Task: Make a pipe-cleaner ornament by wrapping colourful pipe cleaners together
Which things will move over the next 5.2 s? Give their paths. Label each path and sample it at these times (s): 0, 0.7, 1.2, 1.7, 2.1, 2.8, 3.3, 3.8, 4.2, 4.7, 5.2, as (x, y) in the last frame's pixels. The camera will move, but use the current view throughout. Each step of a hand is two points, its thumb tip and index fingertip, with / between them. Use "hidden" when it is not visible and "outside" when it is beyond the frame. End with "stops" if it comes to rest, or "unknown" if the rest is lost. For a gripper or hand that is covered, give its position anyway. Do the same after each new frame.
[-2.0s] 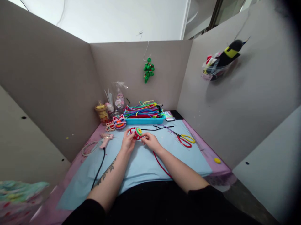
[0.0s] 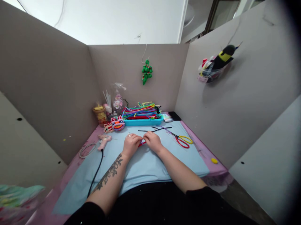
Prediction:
red pipe-cleaner ornament with rainbow spiral: (142, 142) (142, 141) (141, 139) (139, 133) (139, 134) (140, 135) (141, 135) (140, 134) (140, 135) (140, 142) (141, 140)
left hand: (141, 140)/(143, 140) (140, 139)/(143, 137) (141, 139)/(139, 136) (140, 136)/(137, 135) (141, 137)/(141, 137) (141, 137)/(141, 139) (141, 136)/(141, 140) (140, 136)/(141, 139) (140, 139)/(135, 131) (143, 145)/(144, 136) (141, 144)/(143, 139)

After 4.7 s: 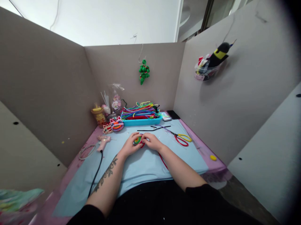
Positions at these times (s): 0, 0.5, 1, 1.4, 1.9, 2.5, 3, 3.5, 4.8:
red pipe-cleaner ornament with rainbow spiral: (139, 141) (140, 140) (140, 140) (137, 138) (129, 136) (137, 136) (142, 138) (139, 134) (139, 134)
left hand: (142, 144)/(143, 136) (140, 144)/(141, 139) (141, 144)/(139, 144) (137, 141)/(135, 142) (131, 136)/(127, 136) (134, 134)/(131, 130) (143, 141)/(141, 135) (137, 137)/(137, 136) (140, 137)/(137, 130)
right hand: (143, 140)/(142, 141) (143, 138)/(142, 140) (143, 140)/(141, 141) (143, 138)/(142, 133) (151, 133)/(151, 132) (140, 137)/(142, 133) (145, 137)/(143, 134) (143, 135)/(143, 136) (143, 134)/(143, 134)

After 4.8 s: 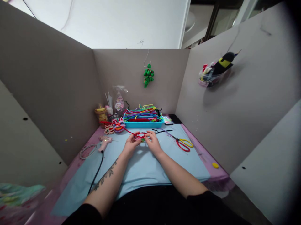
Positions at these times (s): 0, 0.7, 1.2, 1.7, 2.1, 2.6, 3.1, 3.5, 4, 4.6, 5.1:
red pipe-cleaner ornament with rainbow spiral: (141, 136) (129, 135) (131, 133) (132, 131) (133, 132) (137, 133) (136, 134) (131, 132) (132, 131) (138, 133) (139, 133)
left hand: (142, 140)/(139, 133) (132, 136)/(130, 132) (134, 137)/(134, 133) (134, 137)/(135, 134) (135, 138)/(137, 136) (139, 140)/(141, 138) (137, 137)/(134, 134) (135, 136)/(133, 134) (135, 138)/(137, 135) (141, 142)/(144, 138) (144, 144)/(145, 137)
right hand: (145, 137)/(145, 137) (143, 142)/(140, 142) (140, 144)/(140, 147) (140, 150)/(140, 154) (140, 146)/(139, 149) (141, 137)/(143, 141) (150, 132)/(148, 134) (141, 143)/(142, 141) (142, 140)/(143, 142) (143, 139)/(145, 141) (144, 136)/(146, 139)

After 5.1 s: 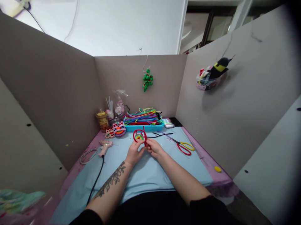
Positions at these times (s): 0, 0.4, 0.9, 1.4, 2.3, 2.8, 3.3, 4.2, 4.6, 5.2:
red pipe-cleaner ornament with rainbow spiral: (140, 136) (139, 137) (145, 142) (145, 142) (141, 142) (141, 141) (137, 139) (140, 142) stops
left hand: (145, 148)/(146, 140) (143, 146)/(145, 141) (145, 146)/(145, 143) (141, 144)/(140, 140) (141, 144)/(138, 137) (142, 143)/(138, 137) (136, 140)/(132, 136) (139, 141)/(136, 137) stops
right hand: (144, 140)/(147, 142) (145, 140)/(146, 141) (151, 135)/(152, 137) (159, 132)/(160, 135) (146, 142)/(144, 141) (149, 142)/(143, 141) (157, 138)/(152, 137) (148, 141)/(145, 139) (147, 142)/(143, 141) (146, 141)/(144, 141)

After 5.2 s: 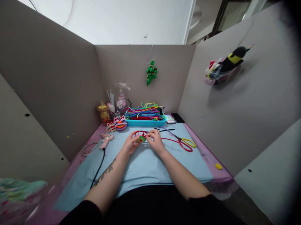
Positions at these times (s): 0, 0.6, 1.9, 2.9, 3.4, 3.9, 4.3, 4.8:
left hand: (140, 136)/(138, 132) (142, 137)/(140, 133) (144, 139)/(145, 137) (143, 140)/(143, 137) (142, 140)/(142, 140) (144, 142)/(143, 142) (141, 139)/(141, 140) (137, 136)/(136, 137)

